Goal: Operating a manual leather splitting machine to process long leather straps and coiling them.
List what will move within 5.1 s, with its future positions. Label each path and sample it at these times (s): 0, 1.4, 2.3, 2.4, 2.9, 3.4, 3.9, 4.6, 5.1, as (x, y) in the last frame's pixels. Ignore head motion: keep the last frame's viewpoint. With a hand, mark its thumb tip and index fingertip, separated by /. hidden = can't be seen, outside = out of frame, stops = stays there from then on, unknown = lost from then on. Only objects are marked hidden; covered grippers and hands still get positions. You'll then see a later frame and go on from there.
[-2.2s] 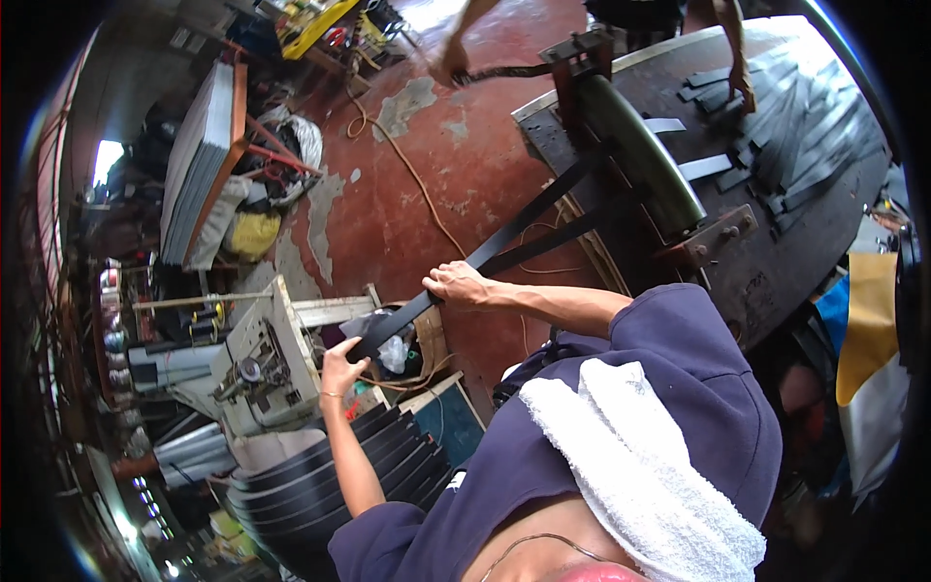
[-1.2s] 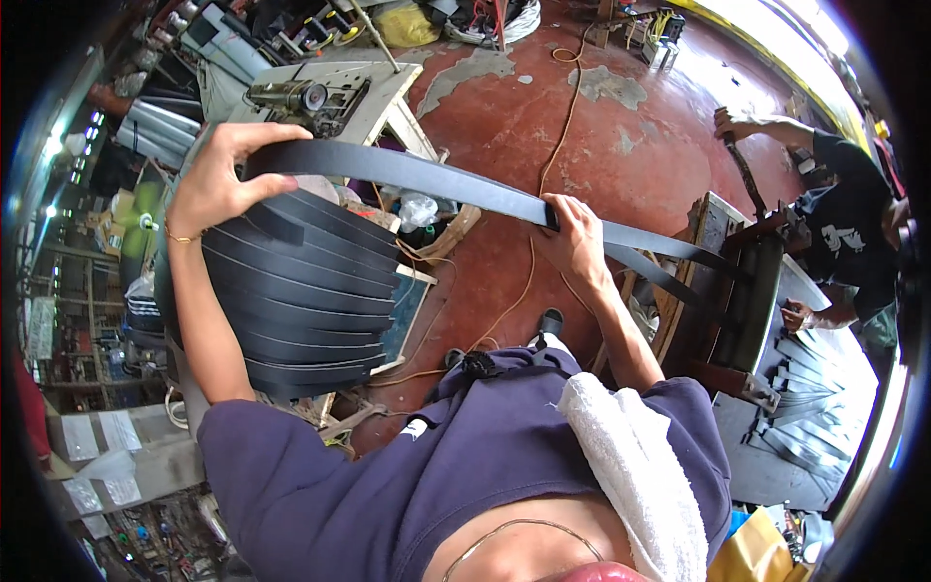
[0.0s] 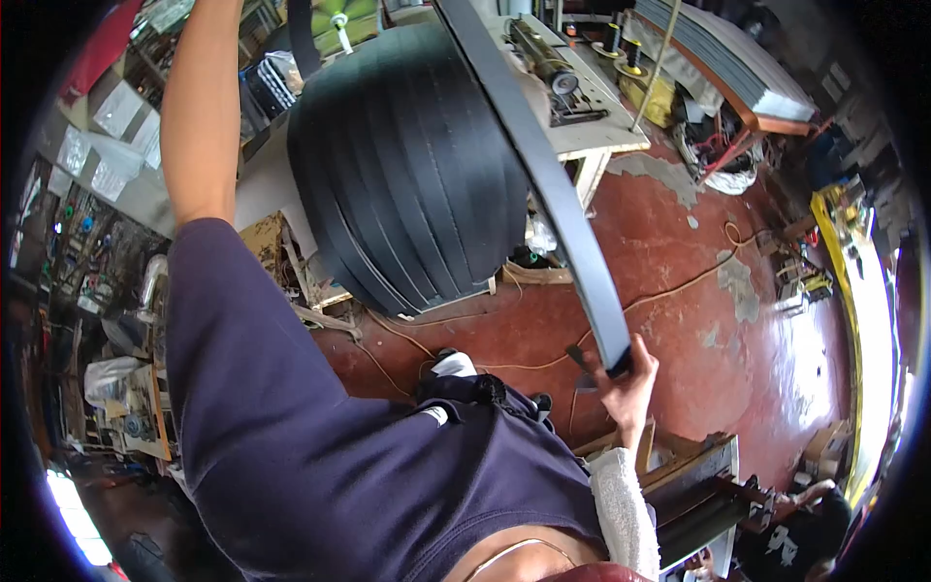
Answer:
bunch of long black leather straps: (535, 157) (410, 170) hidden hidden hidden hidden hidden hidden hidden
bunch of long black leather straps: hidden hidden hidden hidden (682, 562) (680, 566) (679, 562) (678, 504) (678, 487)
left hand: outside (358, 47)/(353, 40) (431, 323)/(449, 312) (473, 342)/(485, 332) (685, 486)/(706, 478) (681, 484)/(692, 474) (668, 473)/(677, 470) (643, 442)/(662, 441) (623, 395)/(642, 389)
right hand: (592, 356)/(610, 350) (445, 250)/(470, 229) (640, 431)/(643, 428) (638, 432)/(640, 429) (638, 478)/(638, 481) (659, 496)/(658, 498) (655, 489)/(651, 489) (649, 463)/(647, 460) (639, 396)/(634, 388)

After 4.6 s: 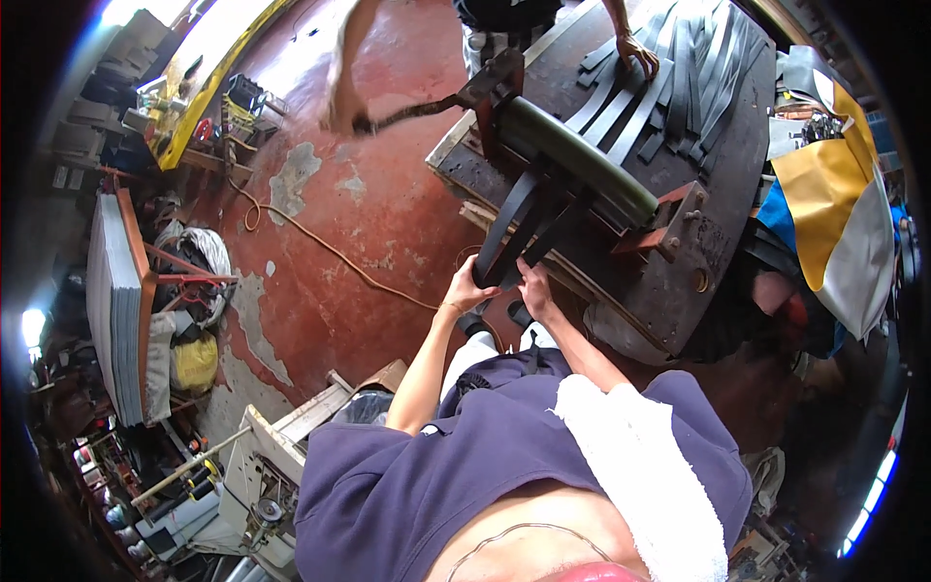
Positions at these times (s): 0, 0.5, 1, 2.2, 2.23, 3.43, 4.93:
bunch of long black leather straps: (547, 198) (530, 226) (486, 287) (481, 300) (482, 298) (448, 347) outside
left hand: (503, 288)/(488, 256) (471, 331)/(453, 314) (422, 385)/(412, 373) (413, 398)/(401, 384) (415, 398)/(402, 384) (379, 452)/(368, 438) unknown
right hand: (519, 260)/(517, 257) (464, 338)/(458, 332) (469, 348)/(460, 335) (452, 361)/(407, 350) (453, 361)/(407, 349) (500, 279)/(482, 248) (520, 563)/(512, 553)

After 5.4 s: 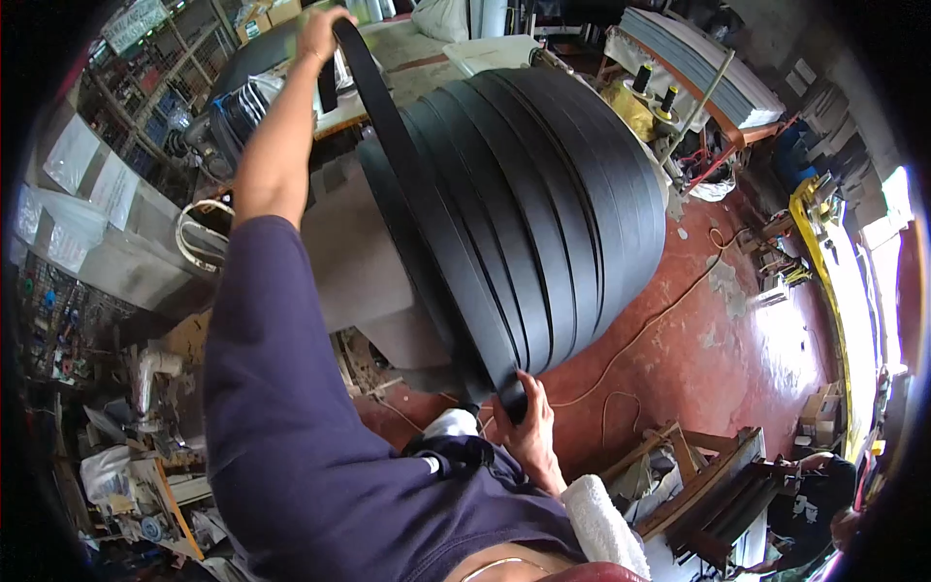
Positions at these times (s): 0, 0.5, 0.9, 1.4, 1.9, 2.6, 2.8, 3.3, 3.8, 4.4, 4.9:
bunch of long black leather straps: (425, 204) (456, 235) (438, 258) hidden hidden hidden hidden hidden hidden hidden hidden
bunch of long black leather straps: hidden hidden hidden hidden (748, 535) (751, 531) (749, 526) (742, 493) (735, 484) (731, 456) (722, 446)
left hand: (340, 26)/(350, 16) (387, 122)/(402, 110) (373, 101)/(375, 97) (642, 400)/(635, 389) (727, 467)/(727, 464) (724, 484)/(723, 484) (715, 476)/(713, 476) (701, 448)/(704, 443) (681, 411)/(693, 404) (656, 395)/(669, 378) (636, 403)/(646, 385)
right hand: (496, 400)/(523, 369) (510, 402)/(535, 370) (491, 399)/(518, 371) (654, 429)/(666, 427) (696, 481)/(693, 479) (713, 495)/(711, 496) (716, 491)/(712, 489) (700, 451)/(698, 453) (691, 413)/(689, 406) (686, 392)/(677, 380) (677, 435)/(674, 423)

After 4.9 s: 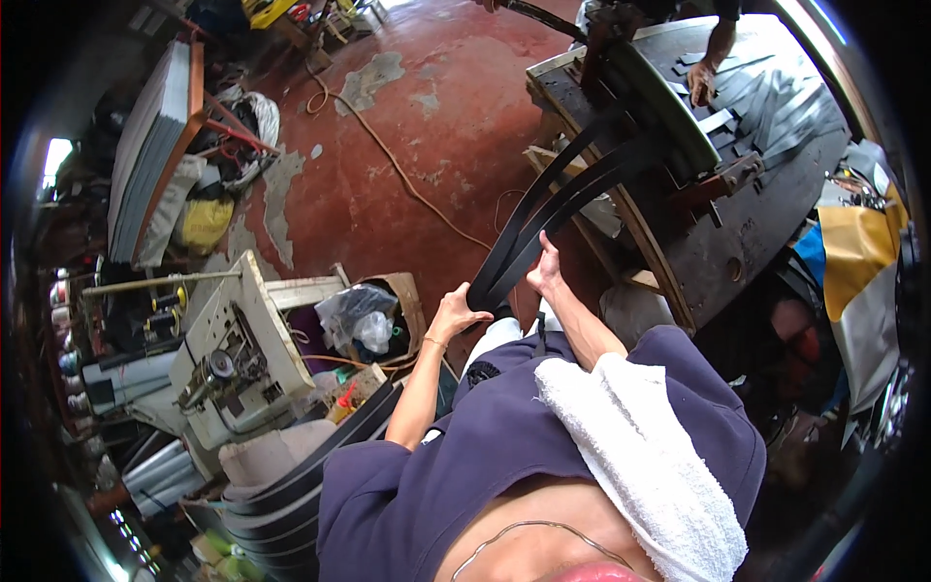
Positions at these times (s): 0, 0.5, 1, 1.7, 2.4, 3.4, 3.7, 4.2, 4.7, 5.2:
bunch of long black leather straps: (556, 196) (544, 203) (543, 218) (536, 239) (512, 234) (395, 356) (338, 373) (324, 553) (343, 550) (346, 537)
left hand: (493, 316)/(473, 291) (480, 326)/(464, 303) (489, 320)/(464, 308) (473, 341)/(461, 329) (412, 335)/(399, 322) (389, 373)/(376, 357) (316, 478)/(292, 458) unknown
right hand: (542, 228)/(525, 229) (502, 248)/(482, 260) (469, 290)/(465, 306) (525, 311)/(522, 307) (606, 156)/(625, 161) (417, 389)/(375, 349) (420, 374)/(415, 361) (476, 434)/(472, 408) (469, 533)/(452, 517) (443, 548)/(409, 553)

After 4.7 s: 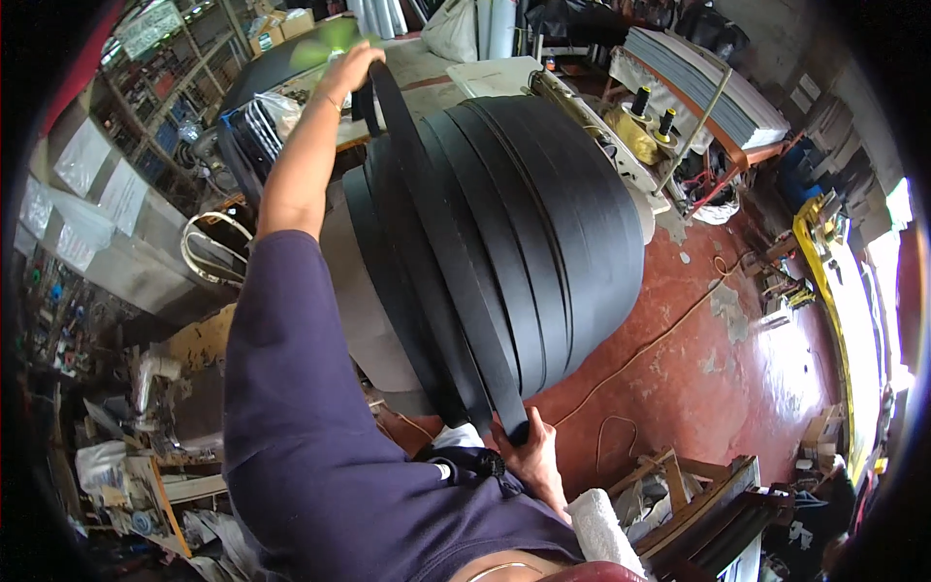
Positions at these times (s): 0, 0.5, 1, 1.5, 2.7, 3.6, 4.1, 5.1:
bunch of long black leather straps: (439, 233) (459, 248) (469, 253) (469, 253) hidden hidden hidden hidden
bunch of long black leather straps: hidden hidden hidden hidden (719, 572) (716, 573) (710, 552) (715, 529)
left hand: (363, 63)/(381, 57) (448, 121)/(443, 115) (442, 108)/(423, 117) (434, 177)/(426, 162) (727, 505)/(730, 499) (702, 505)/(696, 510) (708, 507)/(701, 514) (700, 477)/(698, 482)
right hand: (492, 429)/(514, 411) (481, 398)/(508, 364) (497, 387)/(509, 357) (497, 393)/(511, 363) (682, 546)/(681, 545) (691, 531)/(689, 533) (695, 533)/(692, 532) (702, 488)/(703, 489)

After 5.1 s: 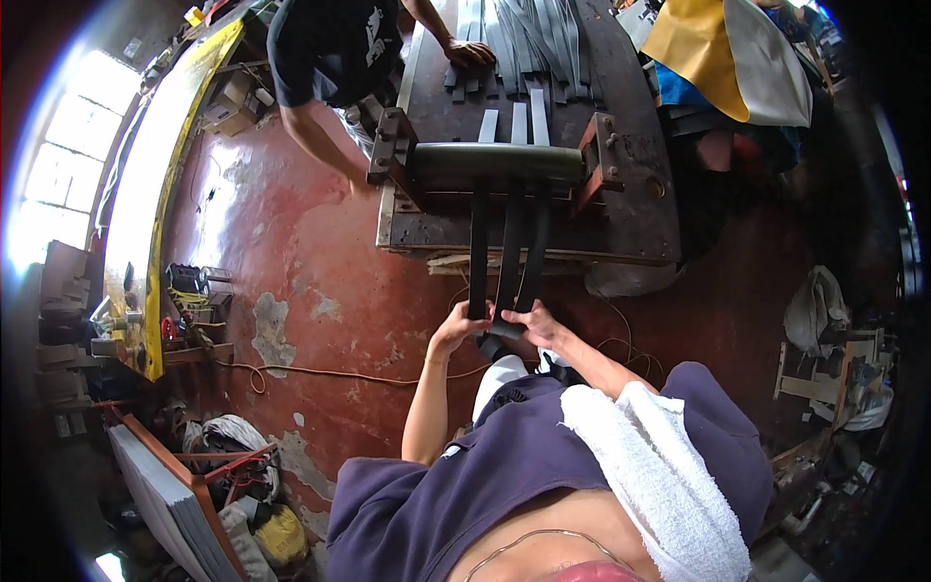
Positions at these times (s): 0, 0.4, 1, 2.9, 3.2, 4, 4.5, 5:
bunch of long black leather straps: (512, 233) (510, 259) (512, 293) (577, 566) outside outside outside outside
left hand: (492, 321)/(493, 310) (485, 375)/(483, 362) (521, 432)/(502, 423) (643, 486)/(638, 488) outside outside outside outside
right hand: (504, 313)/(498, 305) (496, 341)/(486, 343) (499, 397)/(492, 409) outside (518, 530)/(373, 579) outside outside outside

